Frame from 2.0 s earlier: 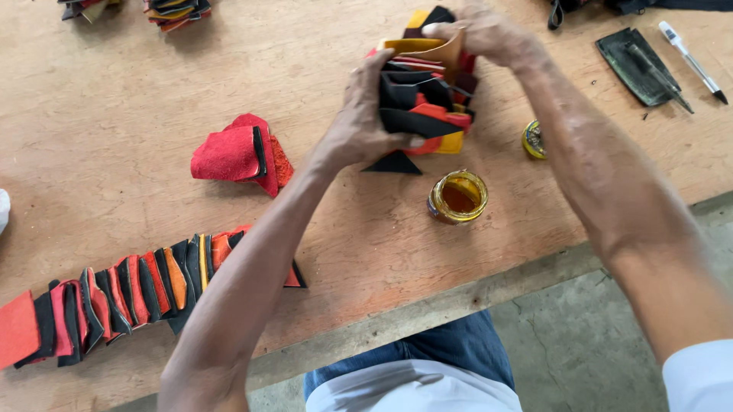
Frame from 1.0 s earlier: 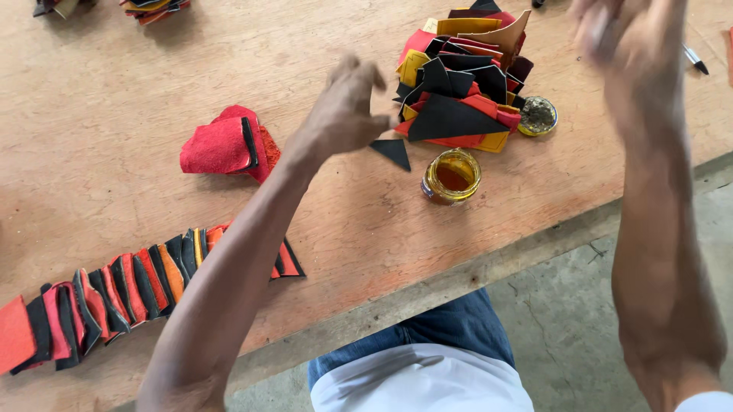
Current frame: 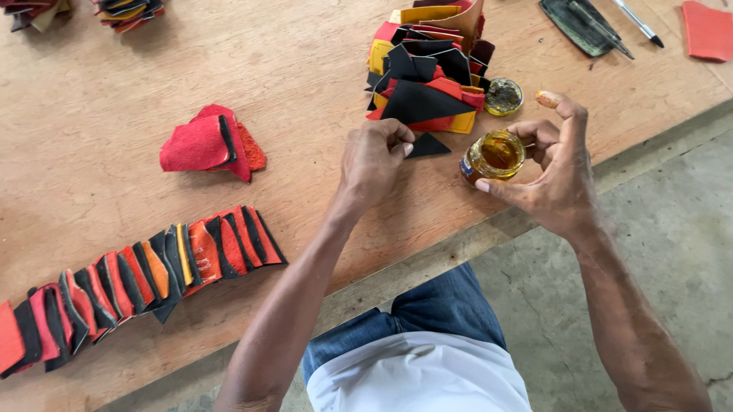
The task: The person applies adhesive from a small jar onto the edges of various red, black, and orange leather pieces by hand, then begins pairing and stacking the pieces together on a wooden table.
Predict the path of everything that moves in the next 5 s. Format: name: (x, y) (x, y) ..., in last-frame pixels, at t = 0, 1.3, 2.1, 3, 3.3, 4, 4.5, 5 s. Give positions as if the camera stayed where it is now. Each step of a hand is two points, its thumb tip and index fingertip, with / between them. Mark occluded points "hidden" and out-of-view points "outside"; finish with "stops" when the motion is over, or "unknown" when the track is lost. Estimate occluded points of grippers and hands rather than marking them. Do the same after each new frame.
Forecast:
glass jar of amber adhesive: (493, 158) (478, 154) (470, 151) stops
small black leather triangle: (426, 147) (415, 144) (413, 157) stops
crimson square leather piece: (192, 145) (192, 145) (208, 149) (193, 141) (169, 128) (156, 124) (161, 128) (205, 146)
left hand: (407, 148)/(410, 140) (393, 141)/(394, 141) (195, 181)/(209, 138) (164, 161)/(182, 141) (147, 145)/(160, 131) (142, 144)/(151, 123) (147, 150)/(152, 126) (212, 177)/(202, 137)
right hand: (482, 180)/(540, 99) (470, 182)/(520, 104) (478, 176)/(515, 113) (444, 173)/(460, 128) (409, 166)/(391, 127) (413, 161)/(380, 119) (401, 162)/(383, 121) (402, 162)/(386, 119)

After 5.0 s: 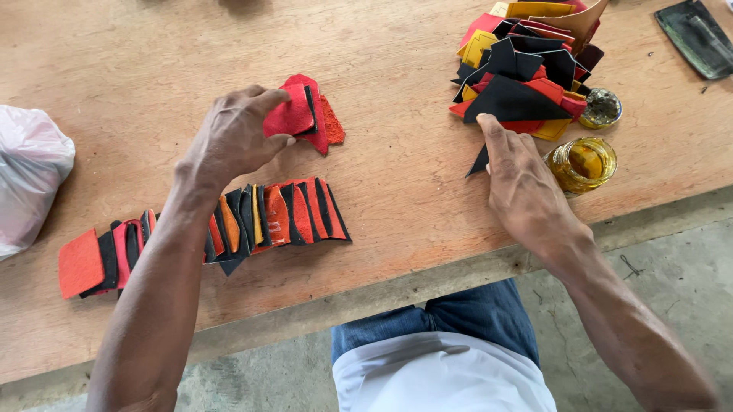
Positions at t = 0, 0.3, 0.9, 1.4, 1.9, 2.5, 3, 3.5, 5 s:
glass jar of amber adhesive: (582, 165) (582, 165) (582, 170) (622, 169) (612, 169) (610, 170) (606, 164) (598, 169) (602, 170)
crimson square leather piece: (289, 112) (278, 108) (299, 113) (313, 113) (313, 113) (313, 113) (302, 106) (286, 115) (257, 96)
black rectangular leather piece: (310, 111) (310, 111) (310, 111) (310, 111) (310, 111) (310, 111) (310, 111) (310, 111) (277, 93)
left hand: (289, 145)/(285, 103) (279, 133)/(281, 103) (295, 127)/(282, 95) (472, 179)/(467, 160) (490, 174)/(477, 167) (490, 186)/(481, 165) (288, 108)/(289, 83) (297, 147)/(287, 99) (264, 99)/(268, 101)
right hand: (491, 162)/(485, 114) (539, 196)/(555, 151) (550, 187)/(640, 122) (582, 200)/(684, 127) (585, 196)/(679, 131) (582, 197)/(669, 134) (578, 194)/(661, 137) (571, 191)/(648, 136) (576, 197)/(597, 182)

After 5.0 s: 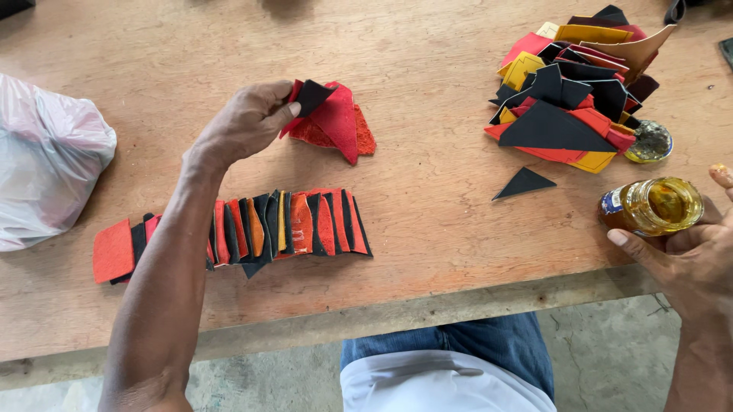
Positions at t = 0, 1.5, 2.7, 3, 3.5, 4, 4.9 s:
crimson square leather piece: (291, 103) (286, 116) (288, 122) (283, 117) (287, 116) (287, 116) (255, 97)
black rectangular leather piece: (312, 97) (289, 78) (284, 74) (285, 98) (287, 97) (286, 96) (250, 73)
crimson triangular leather piece: (333, 119) (309, 91) (306, 79) (308, 76) (305, 76) (306, 75) (282, 60)
orange-red irregular leather piece: (355, 133) (321, 89) (335, 115) (338, 121) (338, 121) (338, 121) (322, 112)
left hand: (297, 106)/(301, 108) (296, 87)/(299, 93) (296, 86)/(299, 99) (288, 78)/(293, 84) (290, 81)/(295, 82) (290, 78)/(295, 80) (249, 51)/(259, 55)
right hand: (617, 234)/(643, 221) (368, 105)/(370, 36) (307, 109)/(280, 81) (379, 138)/(385, 82) (459, 112)/(481, 63) (419, 139)/(436, 86) (342, 120)/(321, 83)

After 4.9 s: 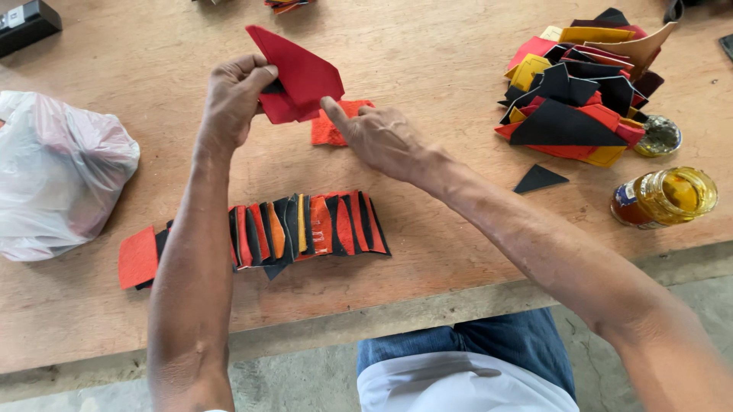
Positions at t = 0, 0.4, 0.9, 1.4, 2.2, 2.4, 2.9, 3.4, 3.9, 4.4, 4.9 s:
crimson square leather piece: (277, 108) (246, 109) (276, 133) (298, 134) (310, 139) (309, 139) (308, 133) (357, 104) (355, 116) (353, 130) (380, 154)
black rectangular leather piece: (273, 86) (242, 86) (279, 111) (304, 114) (317, 119) (316, 118) (319, 100) (364, 97) (392, 149) (358, 96) (393, 117)
crimson triangular leather piece: (300, 76) (266, 78) (313, 115) (342, 118) (356, 123) (354, 122) (351, 115) (396, 121) (413, 166) (415, 189) (415, 189)
orange-red irregular leather piece: (337, 122) (342, 119) (391, 70) (397, 63) (395, 56) (397, 57) (400, 59) (418, 78) (421, 90) (435, 102) (435, 102)
left hand: (272, 66)/(281, 69) (243, 68)/(252, 71) (292, 94)/(299, 96) (317, 100)/(323, 100) (330, 103)/(336, 105) (330, 101)/(336, 104) (325, 99)/(327, 97) (355, 121)/(351, 120) (376, 171)/(372, 170) (341, 113)/(356, 105) (378, 136)/(365, 89)
right hand: (358, 126)/(338, 93) (356, 132)/(335, 83) (416, 60)/(443, 22) (426, 51)/(446, 27) (423, 48)/(440, 24) (425, 47)/(441, 24) (429, 52)/(446, 31) (442, 72)/(464, 53) (438, 94)/(470, 55) (450, 100)/(482, 40) (438, 145)/(471, 88)

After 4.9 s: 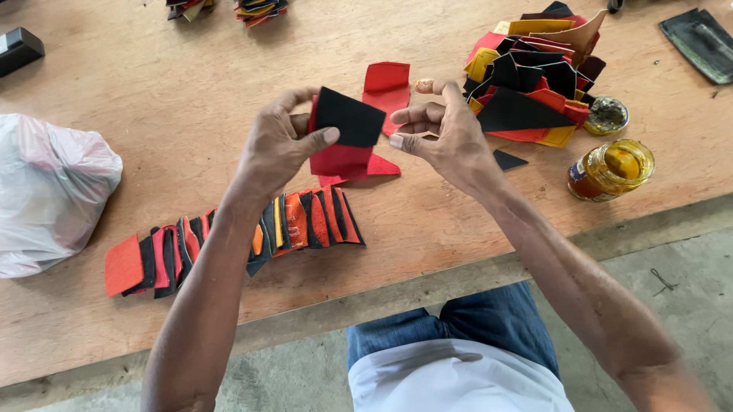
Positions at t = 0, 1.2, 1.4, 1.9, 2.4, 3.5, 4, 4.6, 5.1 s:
crimson square leather piece: (340, 154) (445, 241) (446, 247) (443, 243) (449, 225) (410, 217) (400, 207) (407, 197) (404, 199)
black rectangular leather piece: (348, 119) (451, 208) (454, 213) (448, 208) (503, 137) (478, 163) stops
left hand: (335, 136)/(321, 96) (429, 226)/(432, 192) (429, 232)/(427, 196) (425, 226)/(420, 190) (426, 228)/(429, 191) (409, 236)/(400, 189) (394, 219)/(387, 182) (361, 210)/(379, 179) (343, 192)/(384, 172)
right hand: (388, 140)/(415, 88) (465, 231)/(503, 182) (467, 235)/(505, 185) (455, 243)/(493, 187) (529, 135)/(574, 93) (503, 168)/(545, 85) (496, 161)/(524, 86) (501, 154)/(529, 79) (500, 151)/(524, 74)

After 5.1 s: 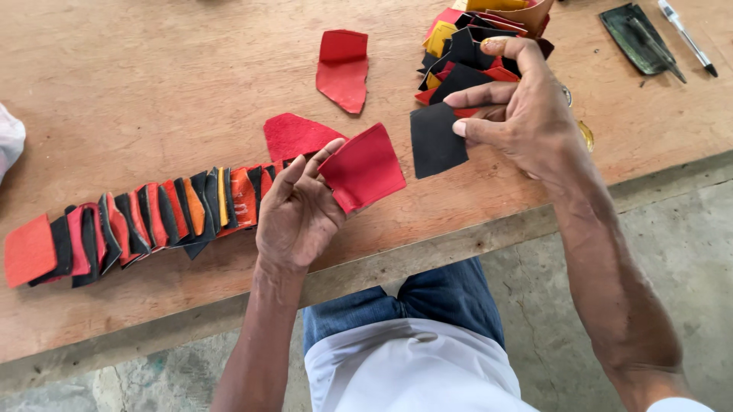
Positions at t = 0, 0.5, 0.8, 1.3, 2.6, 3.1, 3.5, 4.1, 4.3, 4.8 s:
crimson square leather piece: (363, 168) (360, 168) (360, 169) (362, 170) (257, 37) (278, 54) stops
black rectangular leather piece: (439, 141) (435, 140) (431, 137) (424, 143) (410, 126) (410, 115) (398, 105) (256, 28) (253, 43) (265, 61)
left hand: (296, 159)/(341, 140) (281, 152)/(339, 138) (280, 152)/(341, 140) (280, 155)/(340, 144) (245, 40)/(251, 27) (237, 77)/(274, 63) (392, 104)/(364, 80) (250, 40)/outside (250, 51)/(238, 31) (259, 69)/(253, 53)
right hand: (460, 125)/(487, 46) (455, 122)/(476, 42) (451, 121)/(470, 42) (446, 129)/(461, 52) (434, 119)/(449, 56) (433, 108)/(446, 52) (417, 101)/(439, 44) (438, 162)/(446, 129) (450, 183)/(458, 152) (452, 182)/(461, 151)

